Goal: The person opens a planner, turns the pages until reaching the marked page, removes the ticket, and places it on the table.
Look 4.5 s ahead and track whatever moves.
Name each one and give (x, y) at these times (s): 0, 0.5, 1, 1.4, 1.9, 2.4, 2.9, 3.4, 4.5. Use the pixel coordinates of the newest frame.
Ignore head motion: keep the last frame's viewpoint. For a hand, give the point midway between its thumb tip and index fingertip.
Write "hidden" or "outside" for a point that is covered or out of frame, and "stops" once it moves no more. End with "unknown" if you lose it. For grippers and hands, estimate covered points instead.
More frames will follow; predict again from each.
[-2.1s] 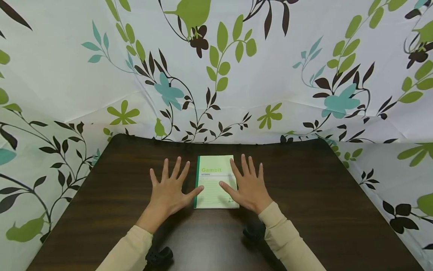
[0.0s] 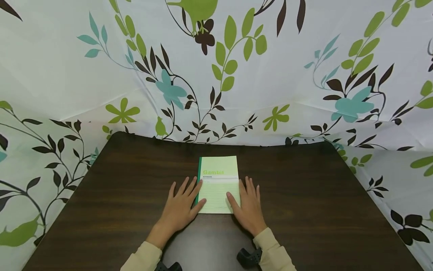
light green notebook planner: (219, 184) (219, 184) (219, 184) (218, 185) (219, 184) (215, 182) (208, 182) (196, 183) (196, 184)
right hand: (232, 189) (233, 190) (234, 188) (233, 190) (234, 189) (230, 187) (191, 204) (185, 214) (228, 190)

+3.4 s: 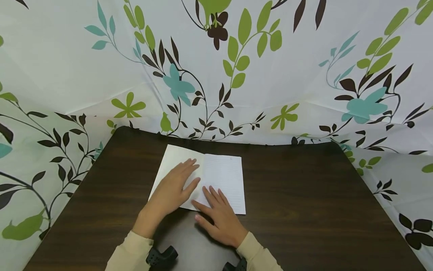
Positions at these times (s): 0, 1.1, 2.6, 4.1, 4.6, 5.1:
left hand: (195, 174) (196, 186) stops
right hand: (190, 212) (234, 190) (228, 198) (192, 206) (230, 190) (223, 194)

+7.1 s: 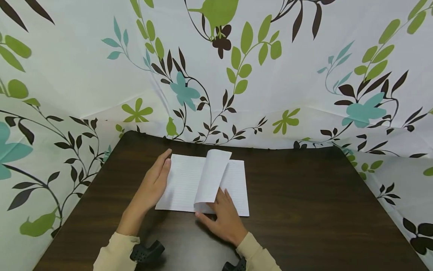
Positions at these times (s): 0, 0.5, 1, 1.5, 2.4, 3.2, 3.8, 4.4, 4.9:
left hand: (169, 156) (202, 186) (199, 190) unknown
right hand: (196, 206) (194, 213) (219, 197) (230, 196) (237, 199) (192, 205) (200, 208) (235, 174) (232, 172)

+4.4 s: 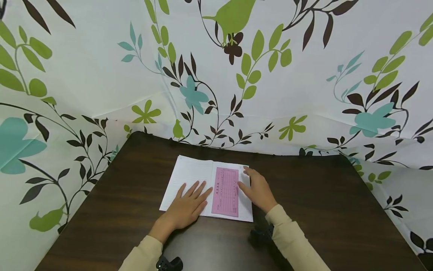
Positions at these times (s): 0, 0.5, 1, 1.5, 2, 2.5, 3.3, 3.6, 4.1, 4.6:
pink paper ticket: (226, 192) (226, 192) (227, 192) (264, 184) (278, 191) stops
left hand: (207, 198) (208, 199) (207, 198) (207, 198) (207, 198) (207, 198) (202, 194) (184, 187) (166, 172) unknown
right hand: (240, 178) (236, 176) (236, 176) (278, 166) (286, 172) (271, 167) (220, 196) (225, 197) unknown

